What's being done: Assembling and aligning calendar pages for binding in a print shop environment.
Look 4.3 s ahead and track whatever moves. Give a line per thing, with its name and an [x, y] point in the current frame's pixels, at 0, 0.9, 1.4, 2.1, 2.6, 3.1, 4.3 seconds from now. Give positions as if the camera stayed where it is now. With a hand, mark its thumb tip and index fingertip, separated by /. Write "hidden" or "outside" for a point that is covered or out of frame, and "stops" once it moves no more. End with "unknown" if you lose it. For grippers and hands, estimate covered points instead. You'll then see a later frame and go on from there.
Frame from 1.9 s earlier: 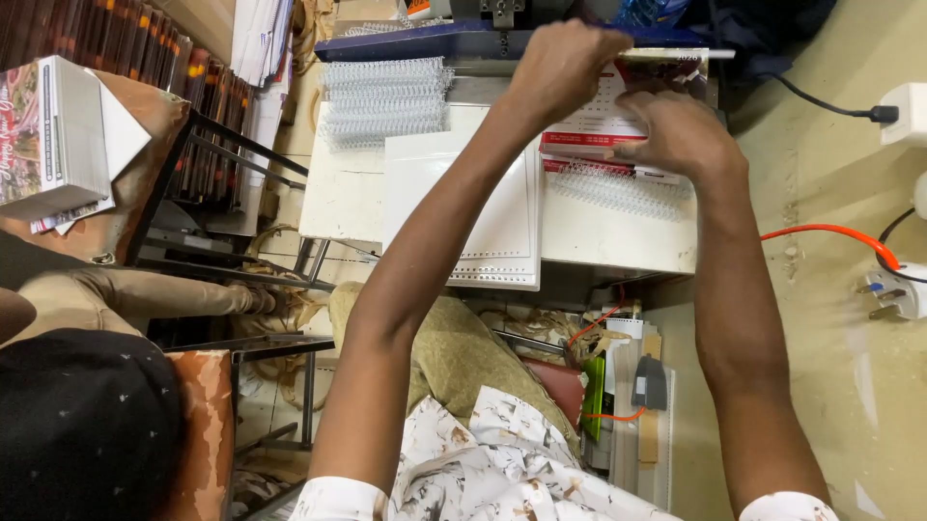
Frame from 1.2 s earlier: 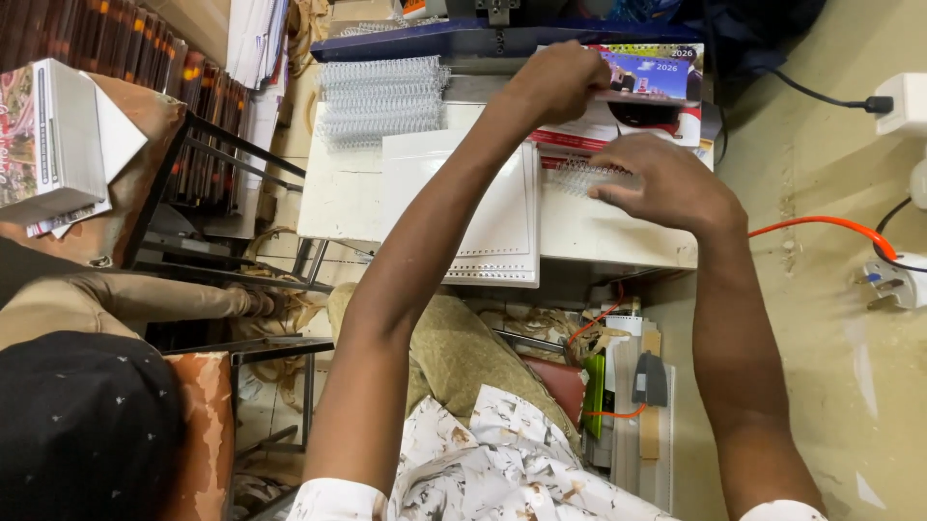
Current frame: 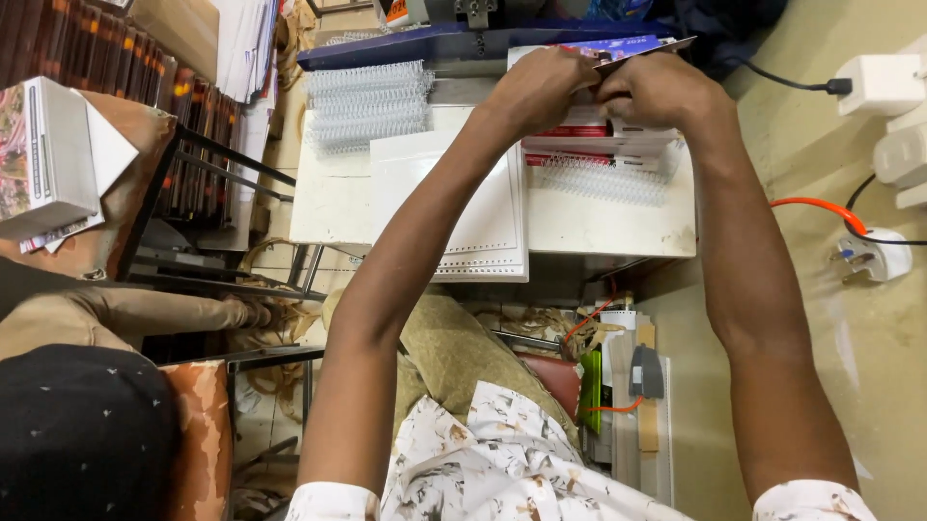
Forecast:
set of printed calendar pages: [620, 52] [617, 53] [617, 10] [624, 47] [627, 55] [615, 60] [599, 65]
left hand: [577, 89]/[581, 97] [547, 81]/[581, 81] [552, 36]/[584, 29] [579, 79]/[579, 90] [580, 104]/[592, 92] [570, 106]/[580, 95] [570, 104]/[571, 100]
right hand: [612, 108]/[597, 112] [602, 151]/[597, 108] [612, 61]/[606, 57] [621, 105]/[604, 117] [598, 115]/[602, 121] [599, 117]/[602, 116] [595, 111]/[591, 102]

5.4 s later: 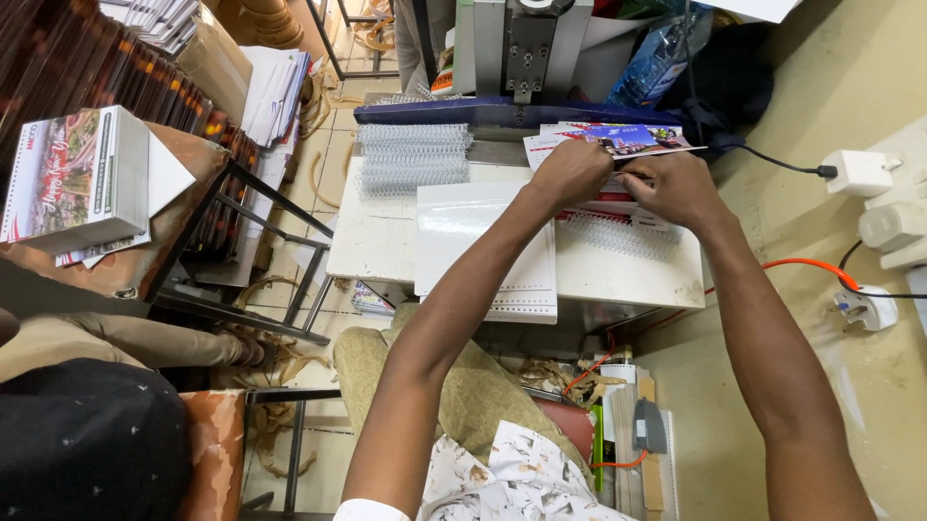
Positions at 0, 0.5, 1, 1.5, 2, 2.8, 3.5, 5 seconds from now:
set of printed calendar pages: [623, 142] [624, 142] [623, 142] [621, 142] [630, 97] [635, 94] [538, 214] [474, 217]
left hand: [605, 170]/[598, 173] [604, 169]/[596, 174] [604, 169]/[596, 173] [603, 173]/[597, 172] [600, 114]/[582, 133] [601, 122]/[603, 115] [536, 311]/[524, 285] [443, 228]/[413, 201]
right hand: [617, 180]/[618, 174] [618, 182]/[618, 175] [618, 182]/[617, 175] [619, 185]/[616, 174] [671, 169]/[660, 162] [620, 184]/[621, 159] [597, 207]/[581, 197] [508, 210]/[517, 173]

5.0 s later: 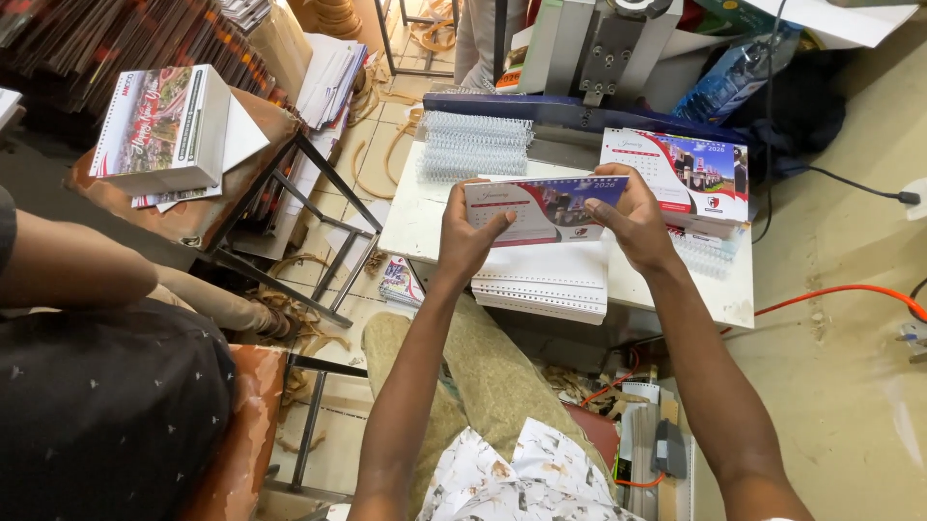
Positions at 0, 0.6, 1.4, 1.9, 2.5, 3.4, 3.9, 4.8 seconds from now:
set of printed calendar pages: [547, 210] [547, 215] [545, 217] [543, 219] [538, 219] [631, 231] [606, 250] [527, 311]
left hand: [518, 216]/[488, 188] [504, 214]/[501, 205] [504, 214]/[503, 207] [505, 215]/[502, 209] [508, 222]/[510, 218] [487, 318]/[509, 298] [468, 304]/[476, 323] [454, 313]/[480, 310]
right hand: [583, 207]/[594, 173] [591, 204]/[593, 181] [589, 207]/[587, 193] [584, 209]/[583, 195] [579, 219]/[576, 184] [703, 236]/[700, 226] [671, 243]/[663, 238] [553, 357]/[551, 355]

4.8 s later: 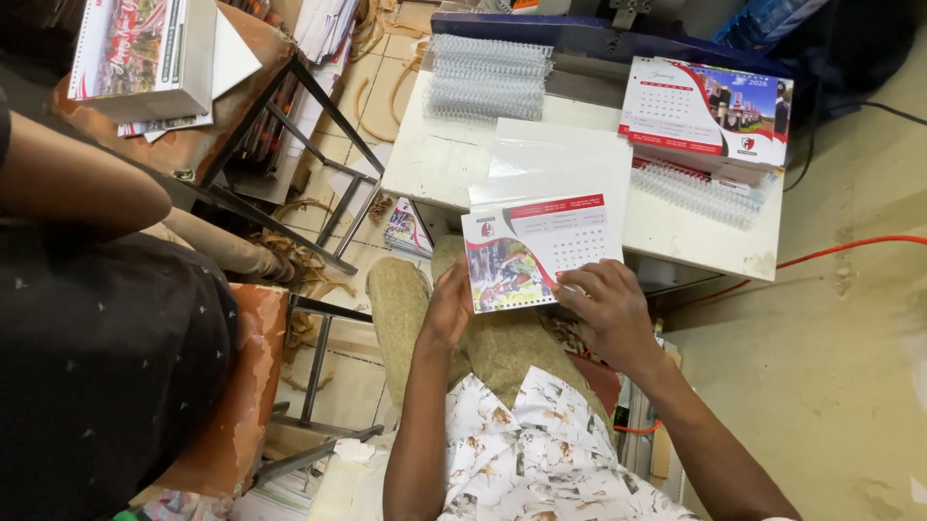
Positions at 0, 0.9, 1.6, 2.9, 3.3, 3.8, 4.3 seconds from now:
set of printed calendar pages: [539, 253] [584, 193] [591, 161] [562, 195] [534, 231] [542, 218] [538, 219]
white calendar backing board: [542, 195] [595, 176] [599, 65] [568, 111] [533, 157] stops
left hand: [462, 253]/[490, 252] [545, 202]/[533, 171] [531, 168]/[521, 144] [470, 246]/[485, 237] [470, 273]/[475, 280] [491, 270]/[495, 281] [492, 272]/[497, 277]
right hand: [564, 301]/[562, 300] [633, 195]/[641, 162] [648, 142]/[654, 116] [603, 185]/[619, 160] [579, 217]/[587, 198] [678, 248]/[693, 226] [744, 205]/[738, 213]

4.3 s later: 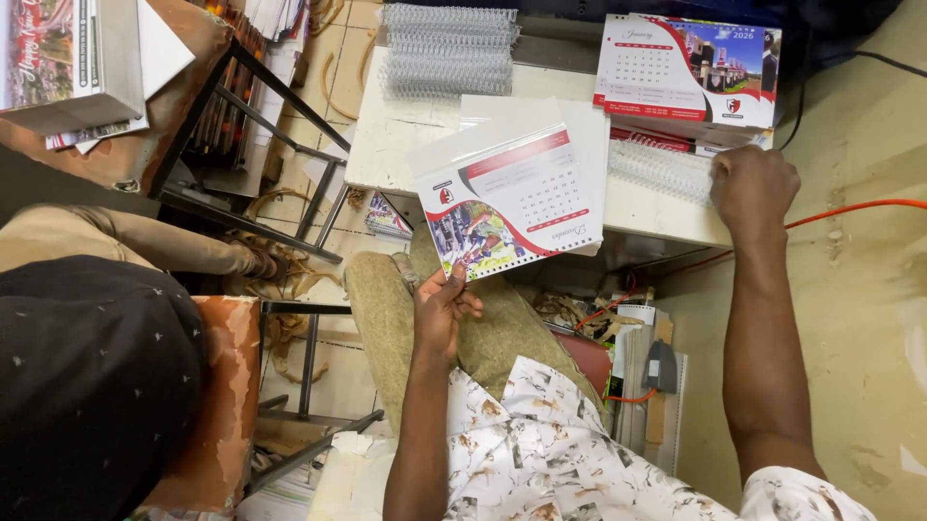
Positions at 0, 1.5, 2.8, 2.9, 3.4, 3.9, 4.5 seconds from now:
set of printed calendar pages: [507, 207] [529, 212] [525, 217] stops
white calendar backing board: [490, 140] [513, 150] stops
white binding wire coil: [681, 182] [518, 301] [544, 293] [560, 290] [542, 274] stops
left hand: [463, 269]/[469, 271] [480, 271]/[492, 269] [493, 286]/[492, 275] [492, 286]/[492, 277] [485, 287]/[483, 279] stops
right hand: [726, 169]/[720, 179] [497, 286]/[494, 282] [496, 284]/[500, 277] [507, 286]/[526, 278] [506, 280]/[515, 303] [522, 294]/[535, 300] [507, 285]/[524, 305]

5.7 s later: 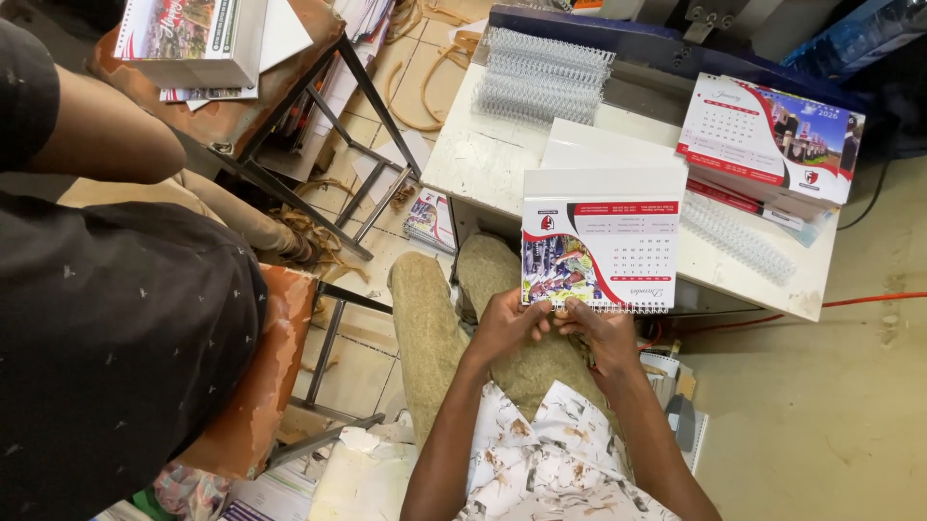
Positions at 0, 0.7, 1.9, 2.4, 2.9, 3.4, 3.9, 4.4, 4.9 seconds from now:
white calendar backing board: [601, 188] [607, 181] [612, 177] [611, 177] [610, 177] [613, 175] [613, 180] [624, 199] [620, 373]
white binding wire coil: [600, 308] [590, 303] [594, 299] [596, 300] [595, 297] [594, 296] [596, 303] [602, 314] [594, 276]
left hand: [551, 303]/[543, 315] [560, 289]/[555, 313] [590, 278]/[581, 302] [584, 296]/[579, 312] [590, 289]/[582, 311] [567, 289]/[549, 289] [571, 288]/[555, 295] [571, 301]/[556, 298] [564, 321]/[557, 317]
right hand: [567, 303]/[569, 311] [595, 292]/[584, 306] [637, 294]/[630, 305] [658, 296]/[646, 315] [625, 296]/[616, 309] [634, 294]/[630, 314] [590, 291]/[585, 317] [657, 308]/[648, 317] [660, 322]/[669, 299]

